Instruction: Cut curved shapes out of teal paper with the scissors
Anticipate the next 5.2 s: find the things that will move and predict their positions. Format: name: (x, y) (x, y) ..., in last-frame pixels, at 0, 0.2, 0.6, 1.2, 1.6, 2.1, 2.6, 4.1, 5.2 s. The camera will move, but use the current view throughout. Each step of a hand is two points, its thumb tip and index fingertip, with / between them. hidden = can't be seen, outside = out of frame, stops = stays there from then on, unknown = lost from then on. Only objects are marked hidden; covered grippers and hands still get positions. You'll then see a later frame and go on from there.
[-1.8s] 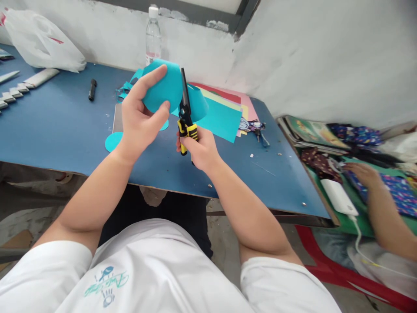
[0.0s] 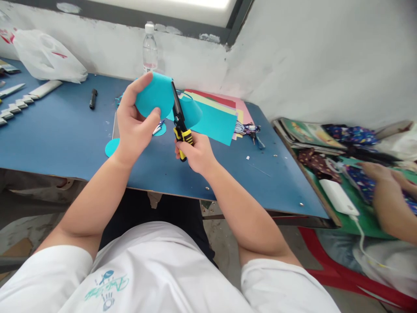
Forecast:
left hand: (161, 110)/(149, 77) (159, 109)/(148, 76) (157, 108)/(147, 75) (158, 107)/(152, 81) (161, 106)/(147, 80) (165, 109)/(148, 75) (165, 111)/(149, 73) (161, 106)/(150, 89) (161, 97)/(152, 105)
right hand: (178, 145)/(178, 146) (177, 145)/(178, 147) (176, 146)/(178, 148) (175, 146)/(177, 149) (176, 146)/(176, 149) (176, 146)/(175, 147) (174, 146)/(173, 146) (172, 144)/(175, 137) (170, 147)/(172, 142)

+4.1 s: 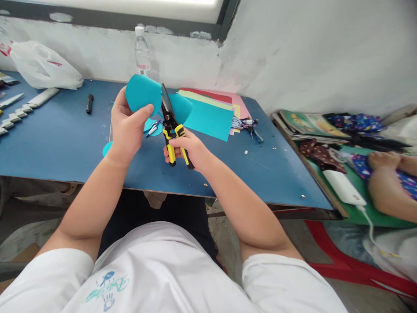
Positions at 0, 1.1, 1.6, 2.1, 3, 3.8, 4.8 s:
teal paper sheet with curved cuts: (154, 96) (153, 103) (156, 106) stops
left hand: (152, 106)/(141, 91) (151, 98)/(144, 106) (155, 101)/(148, 106) (155, 101)/(146, 110) (156, 105)/(147, 114) stops

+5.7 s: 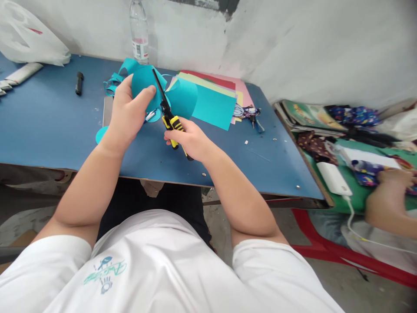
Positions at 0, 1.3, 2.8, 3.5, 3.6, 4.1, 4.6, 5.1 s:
left hand: (155, 88)/(148, 98) (158, 87)/(152, 100) (158, 87)/(150, 103) (156, 87)/(149, 101) (155, 87)/(149, 102) (157, 92)/(154, 99) (154, 98)/(156, 101) (152, 98)/(152, 102)

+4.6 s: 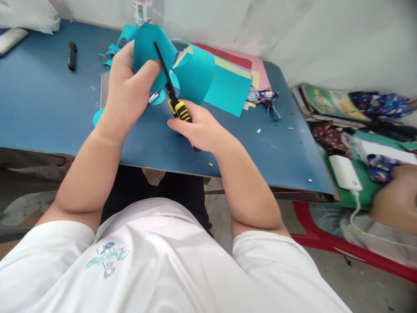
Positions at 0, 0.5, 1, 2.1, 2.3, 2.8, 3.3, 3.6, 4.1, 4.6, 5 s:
yellow and black scissors: (172, 94) (171, 94) (169, 92) (178, 87) (177, 88) (178, 86) (176, 89) (177, 87) (177, 88) (176, 88) (177, 92)
teal paper sheet with curved cuts: (156, 57) (155, 58) (149, 50) (162, 50) (163, 52) (164, 50) (160, 50) (162, 49) (161, 48) (161, 50) (160, 52)
left hand: (157, 70)/(160, 75) (155, 71)/(155, 76) (148, 54)/(137, 75) (160, 57)/(143, 83) (161, 61)/(142, 83) (160, 60)/(143, 83) (156, 60)/(142, 79) (162, 59)/(142, 81) (158, 61)/(143, 79) (157, 63)/(143, 82) (158, 64)/(142, 83)
right hand: (167, 122)/(169, 115) (166, 120)/(171, 117) (165, 118)/(170, 118) (170, 115)/(171, 108) (172, 116)/(172, 108) (172, 116)/(172, 108) (172, 117)/(172, 113) (172, 116)/(172, 110) (172, 118)/(172, 113) (169, 119)/(172, 113) (171, 123)/(172, 114)

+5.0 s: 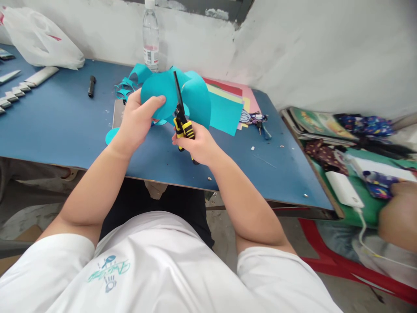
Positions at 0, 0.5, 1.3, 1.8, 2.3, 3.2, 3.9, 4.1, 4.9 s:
teal paper sheet with curved cuts: (168, 90) (168, 92) (167, 91) (168, 90) (161, 84) (168, 91) (172, 92) stops
left hand: (166, 98)/(152, 111) (167, 97)/(151, 112) (164, 97)/(152, 111) (164, 97)/(152, 110) (153, 88)/(142, 104) (167, 99)/(151, 114) (168, 102)/(153, 115) (167, 103)/(154, 117) (170, 106)/(158, 117)

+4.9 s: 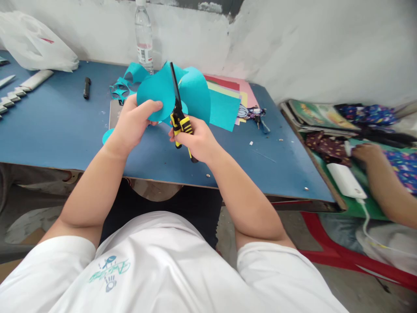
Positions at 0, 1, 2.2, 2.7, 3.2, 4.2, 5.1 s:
teal paper sheet with curved cuts: (166, 90) (169, 87) (169, 87) (169, 86) (163, 85) hidden (168, 78)
left hand: (164, 104)/(152, 116) (156, 101)/(146, 117) (157, 112)/(144, 120) (154, 105)/(142, 118) (134, 91)/(142, 112) unknown

